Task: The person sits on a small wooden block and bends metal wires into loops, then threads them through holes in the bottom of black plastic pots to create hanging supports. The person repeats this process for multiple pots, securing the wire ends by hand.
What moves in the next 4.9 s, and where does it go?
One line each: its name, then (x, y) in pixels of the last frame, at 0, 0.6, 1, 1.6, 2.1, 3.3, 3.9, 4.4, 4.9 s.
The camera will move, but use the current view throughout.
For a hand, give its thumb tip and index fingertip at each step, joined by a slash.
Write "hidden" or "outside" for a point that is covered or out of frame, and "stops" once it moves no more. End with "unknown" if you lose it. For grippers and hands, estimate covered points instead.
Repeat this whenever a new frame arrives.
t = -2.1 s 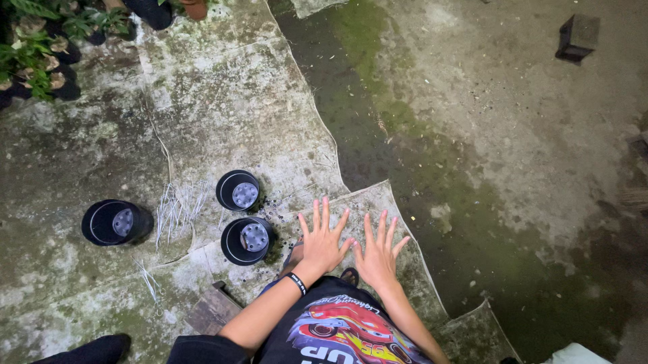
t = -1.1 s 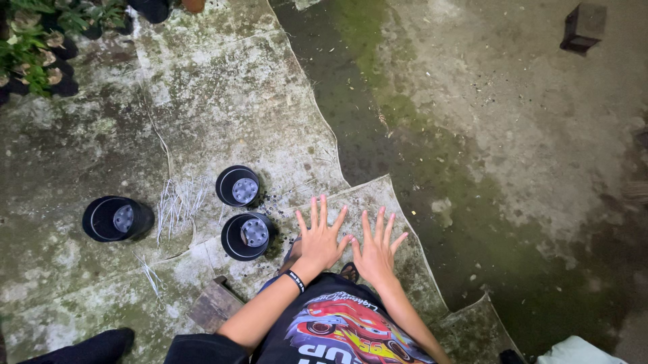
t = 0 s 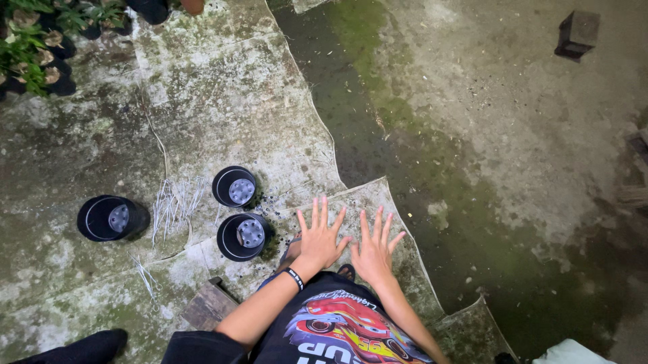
small wooden block stool: (210, 305) (210, 305) (210, 305) (210, 305) (210, 305) (210, 305) (225, 319) (236, 319) (220, 303)
left hand: (350, 237)/(343, 207) (351, 237)/(350, 221) (347, 265)/(347, 245) (314, 313)/(315, 303) (304, 310)/(307, 297) (217, 319)/(218, 326) (218, 328)/(230, 350) (231, 325)/(229, 336) (231, 314)/(227, 315)
right hand: (353, 243)/(364, 211) (327, 300)/(306, 269) (330, 301)/(312, 279) (296, 309)/(288, 282) (307, 255)/(315, 260) (225, 282)/(231, 283) (222, 290)/(231, 283) (245, 297)/(255, 301) (212, 289)/(217, 282)

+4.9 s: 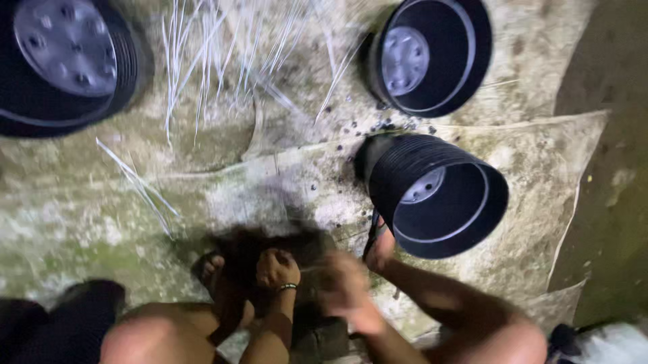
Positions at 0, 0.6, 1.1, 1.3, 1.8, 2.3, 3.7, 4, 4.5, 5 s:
metal wire hanger with hook: (137, 184) (137, 184) (137, 184) (137, 184) (160, 176) (196, 222) (198, 219) stops
small dark pointed metal tool: hidden hidden (370, 227) (320, 202) (335, 195) (338, 203) hidden hidden hidden hidden
left hand: (285, 248)/(277, 247) (289, 216)/(284, 218) (268, 177)/(261, 174) (213, 173)/(172, 174) (178, 190)/(174, 189) (238, 187)/(229, 187) (174, 174)/(141, 169) (175, 163)/(178, 160) (168, 163)/(170, 159) (170, 163)/(169, 162)
right hand: (316, 266)/(326, 254) (386, 152)/(399, 141) (373, 209)/(372, 185) (308, 187)/(313, 170) (324, 179)/(337, 166) (226, 196)/(219, 194) (243, 206)/(237, 212) (248, 200)/(243, 205) (253, 196)/(248, 200) (254, 197)/(242, 194)

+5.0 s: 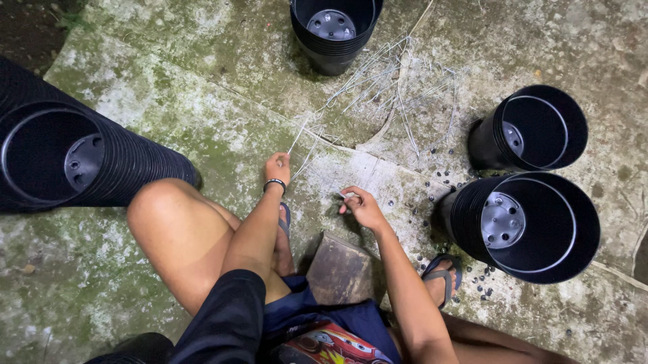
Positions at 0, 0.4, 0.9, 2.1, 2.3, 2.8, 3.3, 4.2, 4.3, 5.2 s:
metal wire hanger with hook: (303, 164) (304, 164) (309, 166) (350, 187) (352, 188) (356, 194) (360, 175) (430, 149) (440, 144) (490, 181)
left hand: (291, 144)/(289, 145) (295, 148)/(296, 138) (302, 152)/(307, 141) (351, 173)/(361, 157) (353, 172)/(362, 156) (320, 159)/(327, 145) (366, 155)/(368, 144) (417, 150)/(416, 150) (420, 140)/(419, 141) (469, 181)/(475, 176)
right hand: (336, 191)/(328, 185) (340, 192)/(333, 192) (341, 198)/(331, 189) (347, 177)/(343, 179) (350, 180)/(345, 180) (351, 184)/(346, 184) (354, 161)/(351, 164) (434, 152)/(437, 145) (465, 157)/(475, 138) (503, 181)/(496, 183)

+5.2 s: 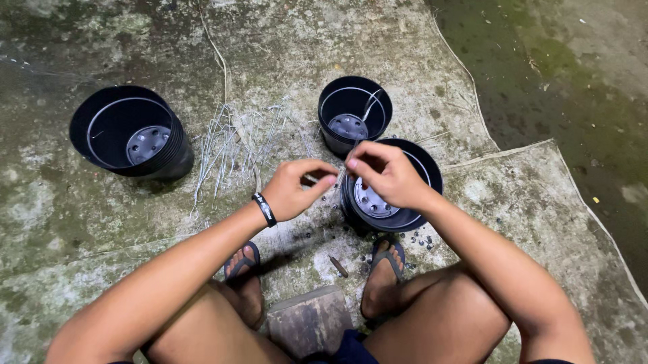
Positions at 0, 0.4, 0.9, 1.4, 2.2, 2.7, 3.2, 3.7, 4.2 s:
metal wire hanger with hook: (343, 170) (332, 173) (328, 175) (335, 163) (329, 171) (331, 174) (338, 176) (343, 173) (343, 171)
left hand: (333, 180)/(335, 172) (330, 174)/(327, 171) (326, 172)/(321, 171) (319, 171)/(313, 169) (322, 173)/(320, 179) (329, 177)/(330, 181) (335, 186)/(335, 189) (330, 176)/(334, 164) (332, 177)/(336, 172)
right hand: (351, 164)/(350, 167) (334, 185)/(333, 183) (332, 182)/(335, 182) (345, 178)/(348, 177) (339, 186)/(341, 185) (336, 188)/(335, 179) (341, 182)/(330, 165) (345, 172)/(343, 160) (347, 169)/(347, 163)

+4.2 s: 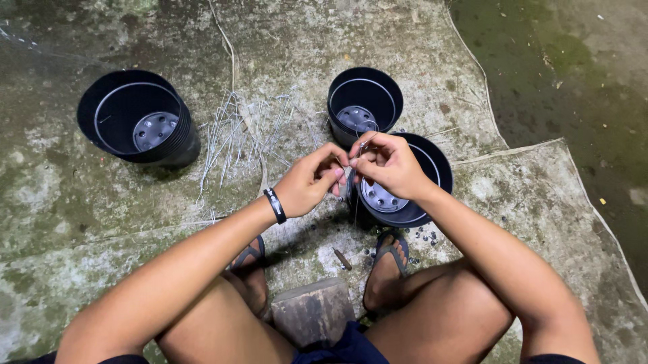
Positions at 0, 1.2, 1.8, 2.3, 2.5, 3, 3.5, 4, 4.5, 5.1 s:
metal wire hanger with hook: (351, 165) (354, 167) (354, 166) (346, 168) (347, 172) (348, 181) (354, 178) (345, 163) (339, 163) (342, 171)
left hand: (340, 171)/(345, 166) (335, 179)/(332, 177) (332, 180)/(328, 176) (342, 173)/(337, 168) (343, 175)/(343, 171) (347, 190)/(343, 184) (353, 182)/(348, 176) (340, 164)/(343, 159) (334, 158)/(339, 152) (337, 173)/(342, 168)
right hand: (355, 163)/(355, 157) (356, 165)/(352, 168) (354, 165)/(364, 174) (349, 169)/(347, 164) (353, 179)/(353, 173) (362, 191)/(356, 185) (359, 177)/(356, 175) (353, 173)/(352, 164) (344, 174)/(339, 174) (350, 193)/(351, 199)

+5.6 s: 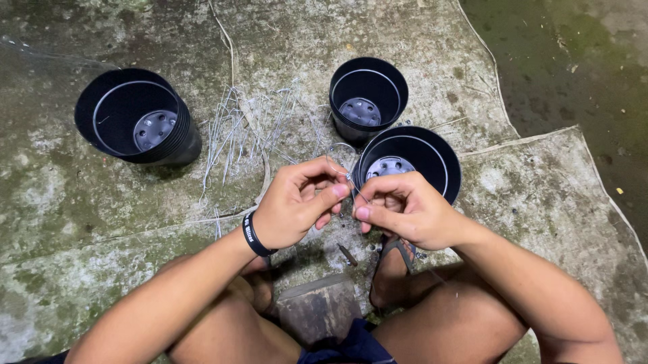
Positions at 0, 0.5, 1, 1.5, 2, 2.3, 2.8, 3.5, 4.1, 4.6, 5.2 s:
metal wire hanger with hook: (352, 188) (343, 169) (341, 167) (341, 165) (348, 166) (356, 178) (351, 162) (345, 160) (354, 174) (356, 171) (346, 173)
left hand: (343, 189)/(347, 187) (328, 161)/(331, 156) (340, 163)/(350, 157) (335, 162)/(343, 156) (337, 164)/(335, 161) (352, 183)/(350, 176) (347, 173)/(341, 168) (341, 158)/(341, 159) (347, 179)/(345, 175) (351, 179)/(344, 174) (341, 170)/(345, 161)
right hand: (362, 213)/(359, 216) (360, 188)/(357, 177) (353, 189)/(352, 186) (351, 184)/(352, 185) (356, 185)/(358, 187) (358, 177)/(359, 173) (352, 159)/(361, 166) (352, 171)/(355, 169) (355, 174)/(360, 176) (355, 167)/(369, 179) (345, 184)/(349, 169)

